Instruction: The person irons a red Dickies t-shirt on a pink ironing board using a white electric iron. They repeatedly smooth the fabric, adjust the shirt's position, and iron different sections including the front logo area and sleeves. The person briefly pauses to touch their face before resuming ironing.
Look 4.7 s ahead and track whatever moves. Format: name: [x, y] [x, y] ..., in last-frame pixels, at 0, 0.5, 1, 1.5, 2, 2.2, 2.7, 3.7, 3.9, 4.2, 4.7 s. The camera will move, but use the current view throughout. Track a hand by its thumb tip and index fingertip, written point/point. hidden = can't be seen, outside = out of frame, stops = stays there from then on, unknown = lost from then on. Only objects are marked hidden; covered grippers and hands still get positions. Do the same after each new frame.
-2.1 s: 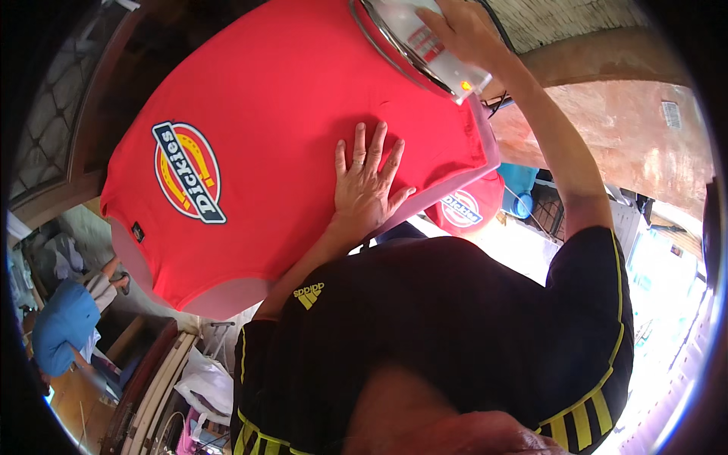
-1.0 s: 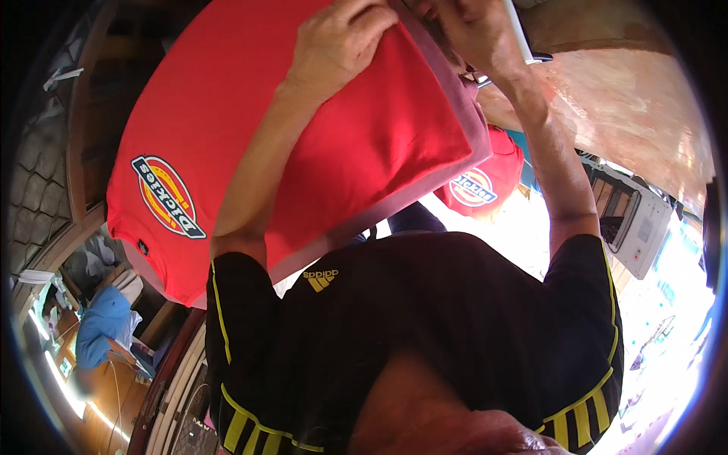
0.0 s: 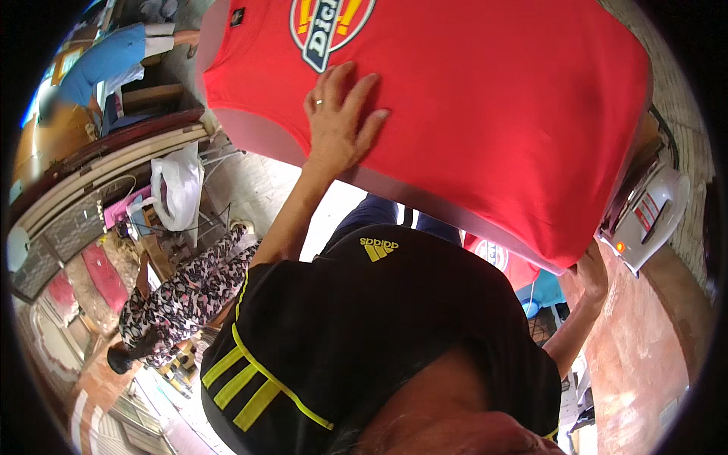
red sleeveless Dickies shirt: [438, 91] [442, 90] [441, 61] [436, 115] [416, 129] [437, 81] [426, 87] [406, 62] [419, 84] [425, 88] [443, 98]
left hand: [385, 113]/[375, 79] [250, 107]/[258, 83] [242, 87]/[253, 73] [211, 97]/[217, 85] [243, 115]/[244, 105] [262, 46]/[255, 38] [253, 9]/[245, 10] [348, 7]/outside outside outside outside
right hand: [571, 237]/[565, 228] [557, 256]/[576, 233] [575, 248]/[579, 234] [601, 303]/[605, 295] [541, 281]/[547, 270] [555, 174]/[560, 162] outside outside outside [572, 44]/[576, 35] [640, 102]/[641, 97]

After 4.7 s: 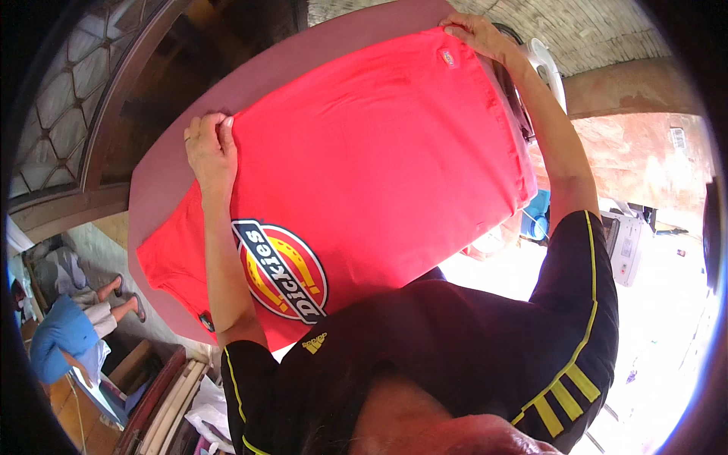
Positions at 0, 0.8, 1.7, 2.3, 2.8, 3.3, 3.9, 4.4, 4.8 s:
red sleeveless Dickies shirt: [347, 193] [333, 204] stops
white electric iron: [546, 75] [546, 75] [508, 146] [458, 64] [462, 64] [398, 51] [283, 103] [317, 100] [432, 102]
left hand: [229, 119]/[223, 117] [441, 60]/[434, 35] [423, 47]/[427, 22] [371, 48]/[353, 47] [360, 47]/[350, 44] [239, 119]/[225, 123] [204, 135]/[200, 128] [251, 148]/[227, 139] [285, 147]/[240, 134]
right hand: [446, 31]/[442, 26] [520, 33]/[529, 23] [515, 124]/[521, 107] [450, 14]/[461, 16] [459, 39]/[460, 26] [405, 44]/[399, 26] [281, 91]/[271, 66] [269, 90]/[278, 65] [407, 79]/[408, 55]

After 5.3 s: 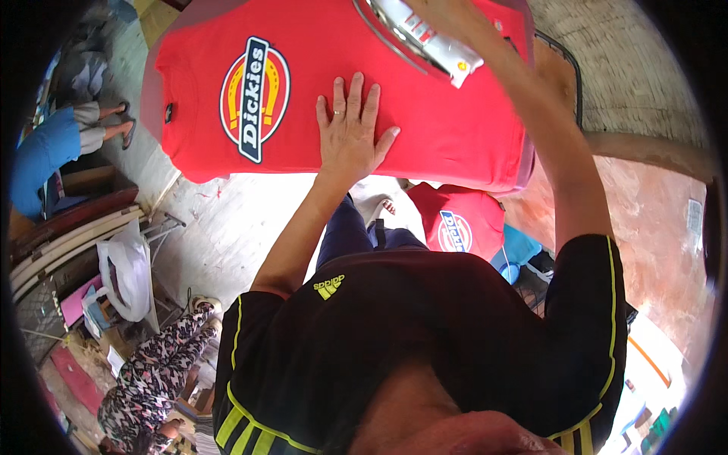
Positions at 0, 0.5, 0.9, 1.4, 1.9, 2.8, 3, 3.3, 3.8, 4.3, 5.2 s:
white electric iron: [419, 32] [357, 11] outside [216, 20] [193, 30] [195, 28] outside outside outside [200, 27] outside
left hand: [393, 128]/[371, 86] [232, 45]/[208, 38] [188, 36]/[171, 47] [169, 47]/[168, 46] [168, 66]/[166, 73] [170, 59]/[168, 65] [184, 40]/[173, 52] [188, 38]/[174, 48] [179, 41]/[171, 48] [166, 50]/[162, 56] [239, 28]/[223, 17]
right hand: outside outside outside [187, 16]/[200, 0] [163, 30]/[178, 17] [168, 29]/[178, 14] outside outside outside [187, 19]/[200, 1] outside

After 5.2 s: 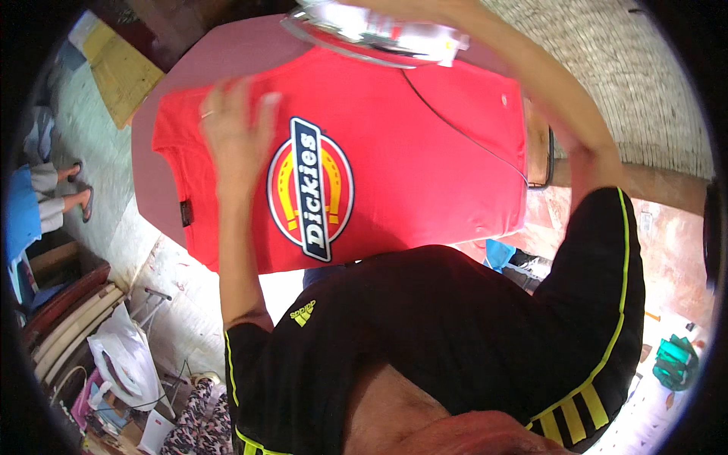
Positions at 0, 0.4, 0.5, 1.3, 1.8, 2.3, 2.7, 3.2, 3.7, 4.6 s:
white electric iron: [375, 32] [501, 67] [481, 79] [488, 134] [491, 103] [509, 146] [494, 182] [452, 143] [508, 156] [526, 139]
left hand: [264, 103]/[239, 86] [508, 194]/[511, 154] [513, 237]/[521, 211] [436, 103]/[424, 64] [432, 101]/[422, 61] [439, 201]/[435, 163] [419, 198]/[403, 164] [403, 147]/[395, 115] [477, 112]/[479, 86] [461, 83]/[463, 67]
right hand: [326, 2]/outside [527, 22]/[522, 32] [509, 47]/[504, 53] [517, 113]/[525, 103] [517, 60]/[526, 64] [534, 133]/[541, 120] [522, 185]/[529, 171] [485, 144]/[493, 133] [542, 140]/[548, 135] [517, 97]/[533, 77]

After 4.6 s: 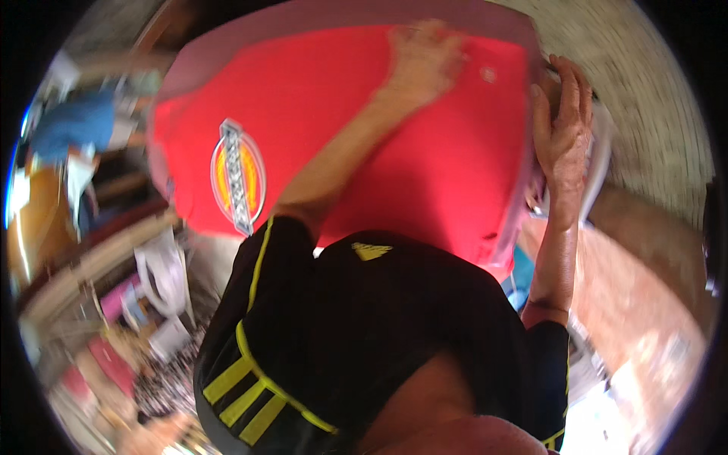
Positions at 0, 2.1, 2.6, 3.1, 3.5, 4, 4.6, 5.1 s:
red sleeveless Dickies shirt: [341, 142] [217, 218] [244, 339] [363, 194] [353, 187] [360, 183] [345, 155] [343, 157]

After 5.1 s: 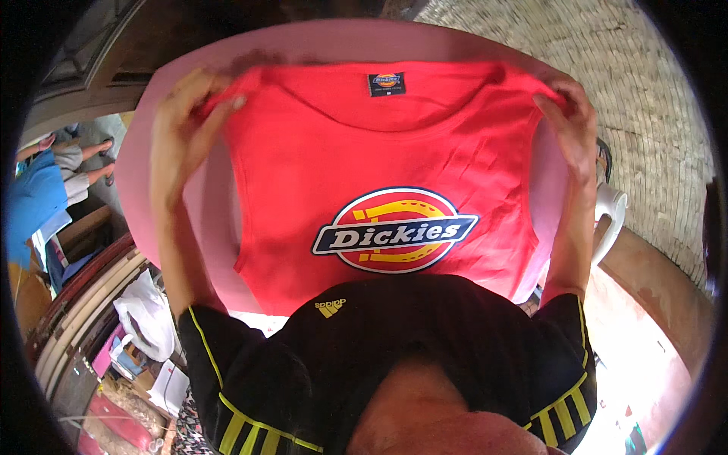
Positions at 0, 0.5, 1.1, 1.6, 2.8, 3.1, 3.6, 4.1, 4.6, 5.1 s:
white electric iron: [609, 222] [609, 222] [609, 222] [609, 222] [609, 222] [609, 222] [609, 222] [609, 222] [581, 210] [549, 276]
left hand: [236, 115]/[229, 102] [274, 254]/[278, 229] [299, 145]/[282, 109] [277, 90]/[255, 44] [314, 252]/[282, 222] [323, 251]/[300, 216] [372, 268]/[360, 240] [462, 252]/[476, 222] [501, 241]/[519, 215] [498, 82]/[499, 39]
right hand: [535, 97]/[541, 85] [529, 205]/[522, 191] [504, 123]/[506, 100] [492, 77]/[506, 44] [398, 256]/[410, 215] [505, 235]/[528, 214] [464, 259]/[490, 238] [525, 236]/[553, 222] [602, 187]/[594, 190] [565, 260]/[571, 243]

